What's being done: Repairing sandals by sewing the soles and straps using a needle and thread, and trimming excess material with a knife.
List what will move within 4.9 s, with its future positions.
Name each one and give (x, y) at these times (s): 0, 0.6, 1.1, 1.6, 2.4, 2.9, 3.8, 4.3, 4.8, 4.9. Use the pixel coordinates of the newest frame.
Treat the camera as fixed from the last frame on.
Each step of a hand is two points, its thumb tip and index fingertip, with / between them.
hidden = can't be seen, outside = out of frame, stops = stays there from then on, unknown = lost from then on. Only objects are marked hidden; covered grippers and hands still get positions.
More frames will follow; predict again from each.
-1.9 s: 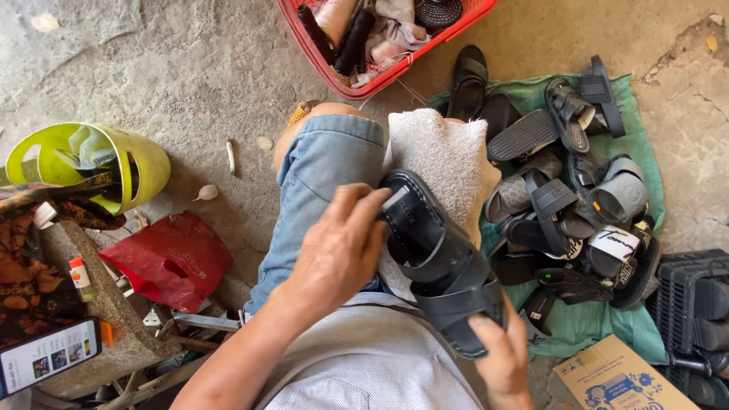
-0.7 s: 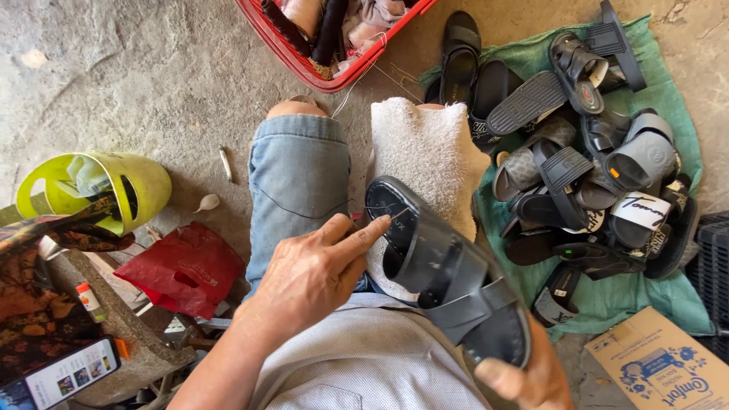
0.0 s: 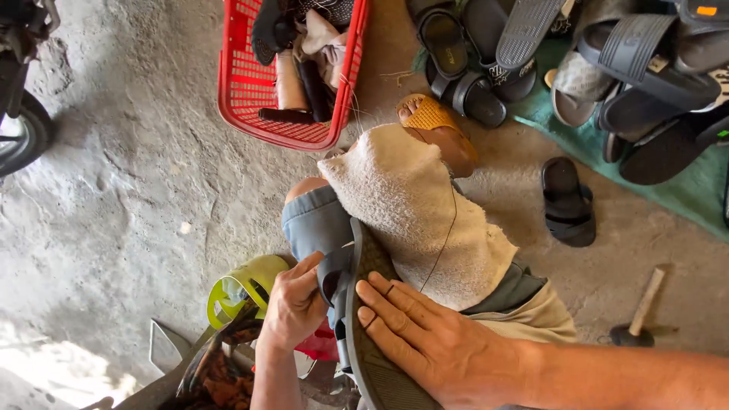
black leather sandal: (362, 325) (402, 317) (367, 321) (350, 285) (360, 257) (338, 236) (336, 299) (350, 295) (365, 282) (366, 284)
sewing awl: (330, 253) hidden hidden hidden hidden hidden (261, 277) (282, 287) (317, 243) (314, 242)
black sewing thread: (444, 241) hidden hidden hidden hidden hidden (372, 258) hidden hidden hidden
left hand: (336, 283)/(341, 281) (337, 290)/(342, 258) (342, 297)/(342, 272) (340, 278)/(337, 255) (327, 284)/(326, 264) (339, 228)/(336, 213) (273, 279)/(285, 291) (292, 284)/(290, 299) (312, 244)/(305, 229) (313, 250)/(312, 241)
right hand: (398, 363)/(365, 313) (469, 367)/(427, 295) (443, 226)/(422, 198) (456, 153)/(455, 158) (396, 204)/(373, 192) (365, 241)/(318, 224) (447, 254)/(430, 263) (344, 303)/(339, 230) (370, 278)/(385, 278) (366, 281)/(374, 276)

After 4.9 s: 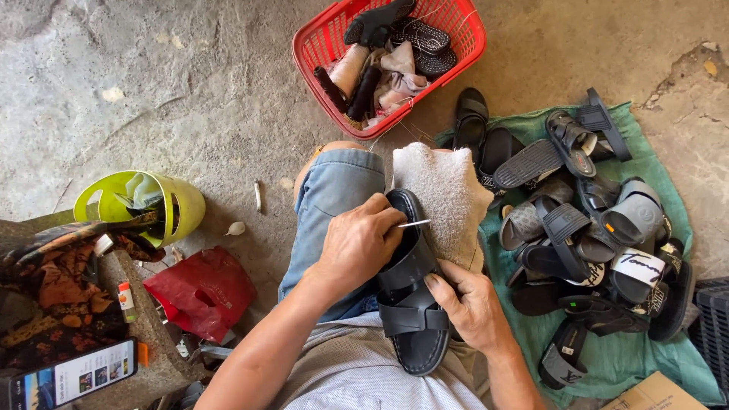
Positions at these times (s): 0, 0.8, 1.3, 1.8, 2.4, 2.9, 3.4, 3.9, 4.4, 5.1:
black leather sandal: (412, 285) (411, 285) (414, 282) (421, 276) (447, 275) (446, 279) (422, 298) (395, 317) (398, 323) (351, 226)
sewing awl: (402, 225) (386, 246) (396, 265) (396, 241) (415, 242) (424, 242) hidden hidden hidden hidden
left hand: (397, 231)/(399, 224) (381, 252)/(391, 216) (384, 257)/(399, 244) (387, 245)/(400, 219) (390, 261)/(413, 238) (398, 260)/(424, 236) (362, 271)/(400, 243) (371, 267)/(389, 267) (367, 271)/(367, 277) (323, 230)/(347, 225)
right hand: (431, 282)/(422, 283) (491, 293)/(475, 252) (444, 316)/(453, 332) (444, 333)/(434, 299) (507, 312)/(485, 282) (506, 315)/(485, 289) (427, 398)/(445, 279) (425, 388)/(432, 308) outside/(435, 317) (469, 283)/(484, 261)

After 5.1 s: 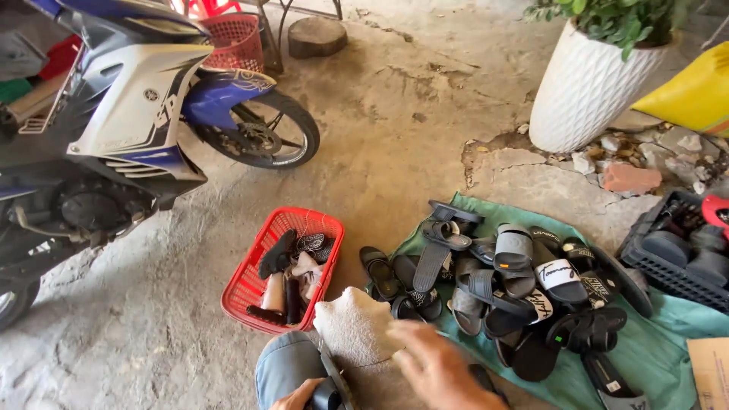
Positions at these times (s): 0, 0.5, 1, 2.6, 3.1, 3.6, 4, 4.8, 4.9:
black leather sandal: (330, 385) (324, 399) outside (327, 384) (325, 357) (331, 377) outside (337, 404) (339, 404)
left hand: (309, 403)/(325, 385) (304, 409)/(316, 391) outside/(303, 408) (305, 393)/(322, 371) unknown
right hand: (401, 359)/(395, 335) (363, 407)/(361, 406) outside (364, 394)/(352, 382) (352, 369)/(339, 360) (350, 358)/(342, 351) (348, 359)/(337, 346) (352, 358)/(335, 337) (352, 357)/(338, 347)

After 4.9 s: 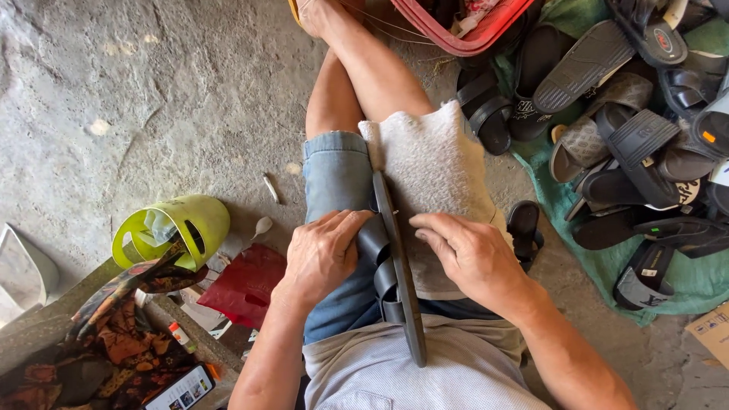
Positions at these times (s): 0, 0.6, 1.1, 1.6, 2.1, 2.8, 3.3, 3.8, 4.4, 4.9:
black leather sandal: (393, 269) (402, 280) (409, 279) (418, 263) (409, 266) (404, 266) (409, 270) (409, 270) (430, 249) (431, 250)
sewing awl: hidden hidden (350, 240) (368, 238) (380, 226) (278, 251) (311, 240) (320, 237) (378, 238) (391, 214)
black sewing thread: hidden (503, 223) (502, 224) hidden hidden (334, 234) (341, 222) (351, 218) (365, 217) (376, 215)
left hand: (350, 230)/(373, 220) (365, 246)/(352, 259) (350, 243)/(343, 241) (361, 243)/(350, 245) (373, 242)/(374, 227) (324, 249)/(279, 262) (331, 241)/(322, 255) (338, 244)/(339, 237) (375, 234)/(360, 250) (389, 225)/(386, 222)
right hand: (426, 235)/(410, 217) (422, 243)/(407, 236) (384, 265)/(386, 202) (425, 244)/(420, 203) (409, 249)/(408, 200) (401, 252)/(404, 198) (458, 256)/(470, 277) (488, 323)/(474, 314) (476, 289)/(461, 277) (481, 289)/(472, 282)

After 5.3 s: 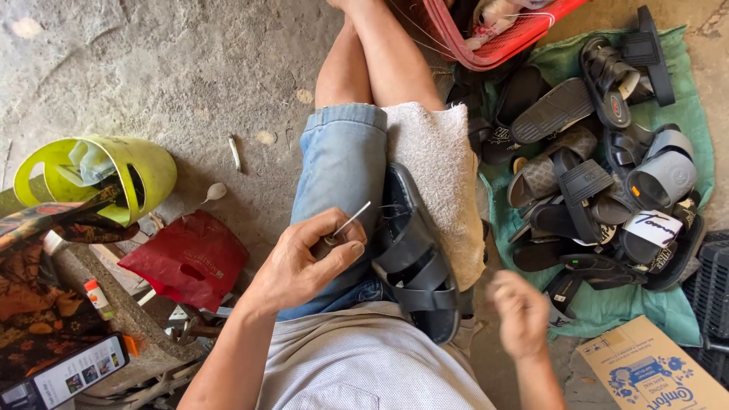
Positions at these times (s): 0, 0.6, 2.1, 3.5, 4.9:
black leather sandal: (416, 256) (420, 256) (418, 262) (441, 246) (450, 241)
sewing awl: (342, 229) (383, 216) (385, 228) (302, 216) hidden
black sewing thread: (393, 208) (455, 230) hidden hidden hidden
left hand: (355, 251)/(356, 251) (385, 230)/(389, 206) (395, 241)/(405, 237) (338, 209)/(343, 186) (254, 171)/(257, 168)
right hand: (508, 290)/(493, 302) (513, 244)/(525, 231) (457, 309)/(460, 259) (501, 284)/(480, 253) (460, 249)/(488, 213)

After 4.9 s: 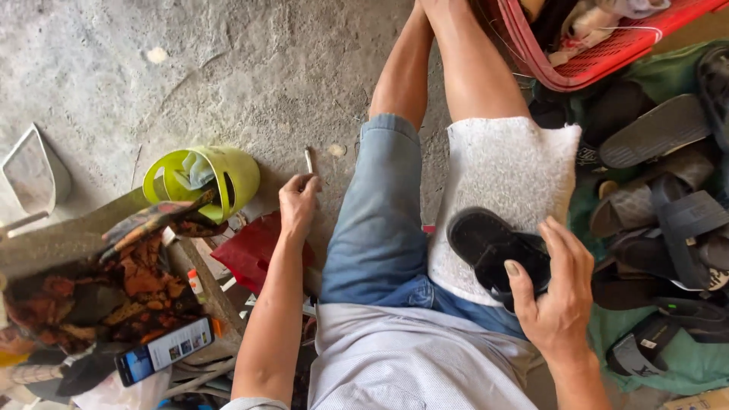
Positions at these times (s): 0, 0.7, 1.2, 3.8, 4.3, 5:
black leather sandal: (501, 253) (504, 266) (508, 248) (471, 305) stops
sewing awl: hidden (295, 179) (297, 170) (461, 275) (439, 264) (284, 255)
white wax stick: (309, 162) (306, 171) (318, 150) hidden (539, 175) (290, 333)
left hand: (317, 181)/(320, 178) (306, 192)/(306, 192) (314, 169)/(311, 170) (442, 287)/(458, 282) (423, 277)/(432, 267) (307, 257)/(305, 245)
right hand: (512, 262)/(543, 227) (517, 264)/(542, 236) (524, 251)/(540, 219) unknown

